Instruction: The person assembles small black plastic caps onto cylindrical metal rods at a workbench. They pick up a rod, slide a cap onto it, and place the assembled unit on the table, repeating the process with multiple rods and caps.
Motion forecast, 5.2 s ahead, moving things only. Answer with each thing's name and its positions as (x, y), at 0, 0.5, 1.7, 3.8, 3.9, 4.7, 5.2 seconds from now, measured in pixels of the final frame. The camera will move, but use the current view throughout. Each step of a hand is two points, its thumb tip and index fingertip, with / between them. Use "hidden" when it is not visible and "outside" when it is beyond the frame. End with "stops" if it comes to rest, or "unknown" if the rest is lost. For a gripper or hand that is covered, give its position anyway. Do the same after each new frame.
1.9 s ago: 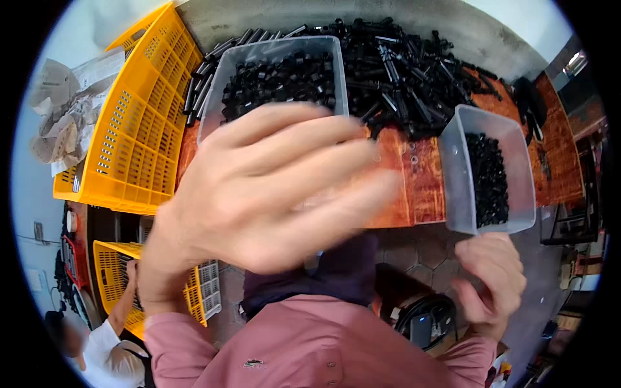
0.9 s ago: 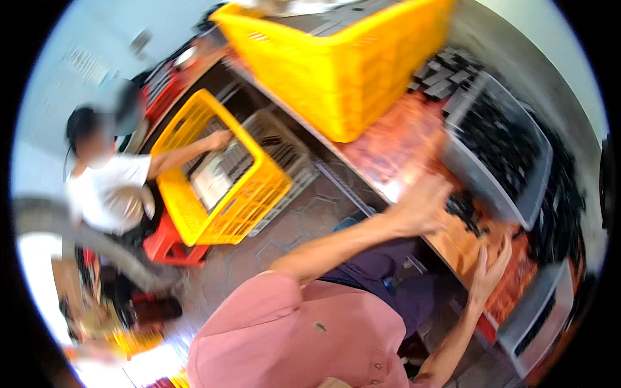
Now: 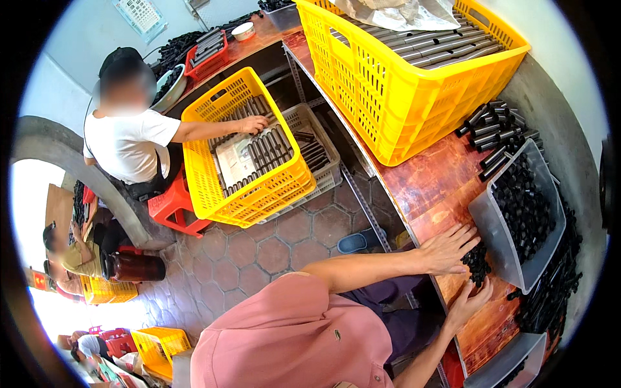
left hand: (463, 273)/(477, 236) (463, 273)/(478, 236) (462, 271)/(475, 238) (464, 234)/(471, 233) (470, 224)/(475, 225) (475, 149)/(470, 130) (474, 157)/(468, 146)

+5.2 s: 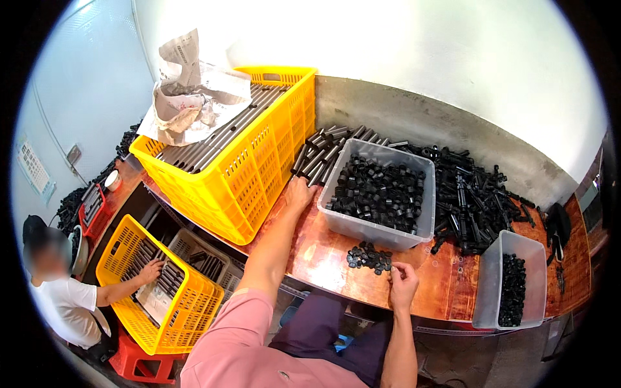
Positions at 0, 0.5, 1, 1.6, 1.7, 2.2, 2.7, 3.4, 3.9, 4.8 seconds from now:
grey metal tube with oval slot: hidden (290, 204) (315, 258) (325, 261) (325, 263) (324, 259) (325, 256) (330, 258) (331, 259) (310, 283)
left hand: (315, 187)/(306, 183) (300, 203)/(293, 194) (302, 231)/(317, 236) (321, 239)/(329, 244) (319, 238)/(329, 240) (314, 239)/(327, 236) (315, 234)/(330, 231) (322, 237)/(337, 234) (321, 237)/(334, 234) (304, 292)/(301, 276)
right hand: (394, 267)/(393, 265) (395, 269)/(394, 267) (395, 269)/(394, 267) (394, 271)/(393, 268) (393, 272)/(392, 270) (392, 272)/(391, 269) (397, 265)/(395, 263) (398, 268)/(396, 266) (355, 366)/(347, 353) (461, 235)/(471, 229)

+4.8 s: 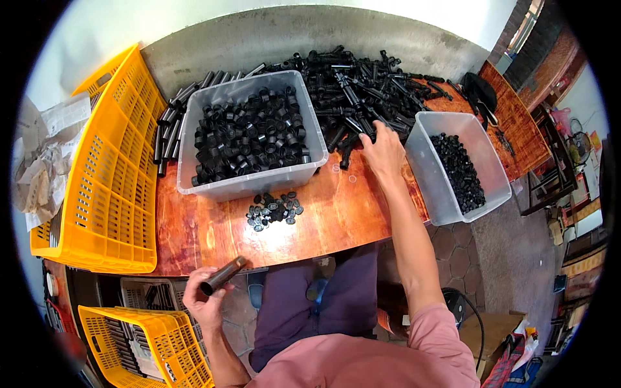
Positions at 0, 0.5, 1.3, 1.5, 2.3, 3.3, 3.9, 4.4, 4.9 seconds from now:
grey metal tube with oval slot: (223, 275) (237, 263) (233, 247) (226, 242) (220, 235) (221, 234) (219, 234) (226, 245) (246, 259)
long black plastic insert: (367, 126) (382, 161) (352, 220) (349, 224) (273, 270) (259, 261) (256, 260) (265, 275) (284, 301)
left hand: (224, 288)/(209, 274) (230, 283)/(230, 275) (232, 244)/(231, 229) (216, 234)/(226, 222) (204, 229)/(214, 215) (203, 228)/(216, 220) (203, 226)/(215, 216) (222, 246)/(231, 234) (265, 281)/(266, 265)
right hand: (367, 135)/(376, 124) (393, 180)/(398, 171) (359, 237)/(366, 227) (356, 239)/(364, 233) (284, 283)/(285, 266) (272, 276)/(270, 258) (265, 272)/(262, 253) (270, 279)/(262, 274) (285, 299)/(275, 293)

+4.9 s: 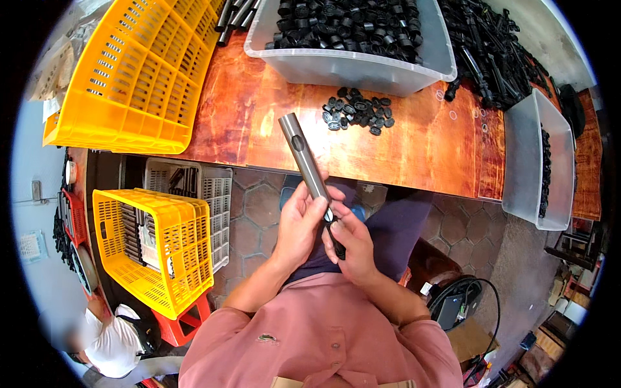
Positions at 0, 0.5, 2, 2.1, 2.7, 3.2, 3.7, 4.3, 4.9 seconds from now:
grey metal tube with oval slot: (305, 160) (355, 198) (401, 182) (402, 182) (403, 182) (406, 185) (405, 186) (372, 185) (270, 144)
long black plastic insert: (331, 223) (342, 258) (360, 232) (360, 233) (362, 230) (367, 231) (368, 228) (350, 234) (318, 197)
left hand: (322, 194)/(325, 174) (351, 240)/(361, 218) (370, 221)/(385, 214) (371, 221)/(386, 215) (370, 219)/(385, 210) (374, 223)/(387, 211) (372, 224)/(386, 214) (356, 184)/(375, 195) (223, 111)/(262, 101)
right hand: (334, 221)/(323, 210) (402, 209)/(406, 171) (427, 161)/(425, 136) (427, 161)/(426, 136) (439, 161)/(430, 135) (446, 154)/(428, 139) (446, 157)/(427, 144) (405, 147)/(385, 129) (322, 217)/(322, 199)

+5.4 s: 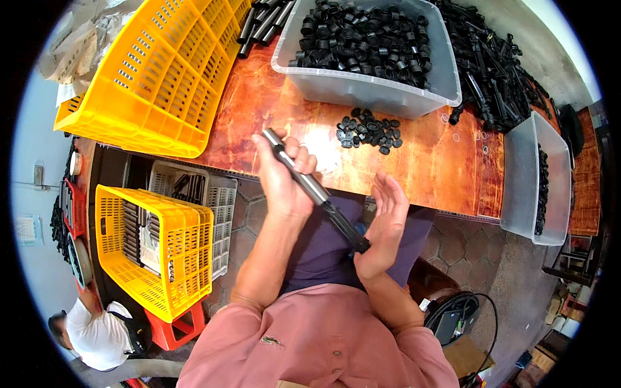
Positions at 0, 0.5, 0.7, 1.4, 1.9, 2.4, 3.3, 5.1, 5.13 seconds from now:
grey metal tube with oval slot: (295, 167) (293, 169) (309, 174) (308, 168) (312, 167) (308, 169) (302, 171) (320, 189) (322, 189)
long black plastic insert: (337, 217) (335, 214) (347, 217) (343, 212) (342, 214) (337, 217) (341, 216) (353, 230) (355, 230)
left hand: (248, 137)/(278, 134) (248, 139)/(278, 136) (263, 142)/(288, 141) (290, 138)/(298, 136) (299, 138)/(301, 137) (297, 137)/(301, 133) (282, 136)/(295, 134) (312, 153)/(315, 156) (312, 153)/(315, 155)
right hand: (401, 221)/(391, 177) (418, 224)/(396, 175) (417, 213)/(392, 174) (380, 192)/(352, 184) (357, 201)/(343, 194) (342, 213)/(332, 228) (384, 204)/(361, 197) (414, 207)/(384, 173) (413, 205)/(382, 172)

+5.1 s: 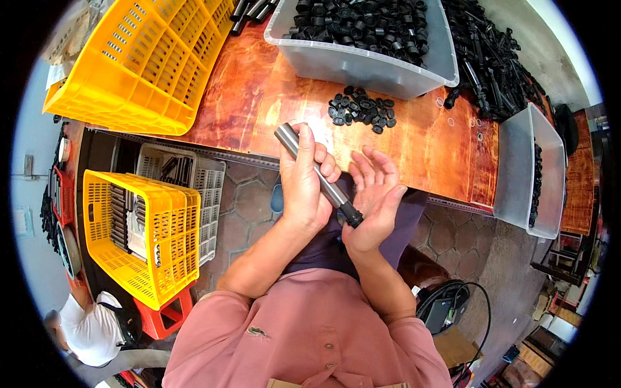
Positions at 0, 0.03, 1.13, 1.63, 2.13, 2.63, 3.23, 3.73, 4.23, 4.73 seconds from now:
grey metal tube with oval slot: (311, 166) (313, 166) (321, 168) (325, 168) (327, 167) (311, 156) (311, 156) (315, 170) (329, 172) (334, 195)
long black plastic insert: (345, 210) (347, 210) (348, 211) (349, 212) (353, 211) (327, 209) (327, 203) hidden hidden hidden
left hand: (304, 128)/(307, 131) (304, 128)/(307, 131) (316, 130)/(320, 127) (324, 131)/(324, 125) (313, 129)/(327, 123) (285, 117)/(319, 119) (285, 118)/(312, 121) (274, 136)/(314, 136) (313, 158)/(341, 153) (329, 178)/(348, 176)
right hand: (409, 187)/(378, 152) (409, 185)/(377, 151) (392, 168)/(359, 146) (375, 184)/(359, 147) (398, 161)/(354, 140) (368, 182)/(362, 160) (374, 183)/(360, 159) (373, 212)/(357, 167) (355, 198)/(346, 162) (389, 168)/(394, 167)

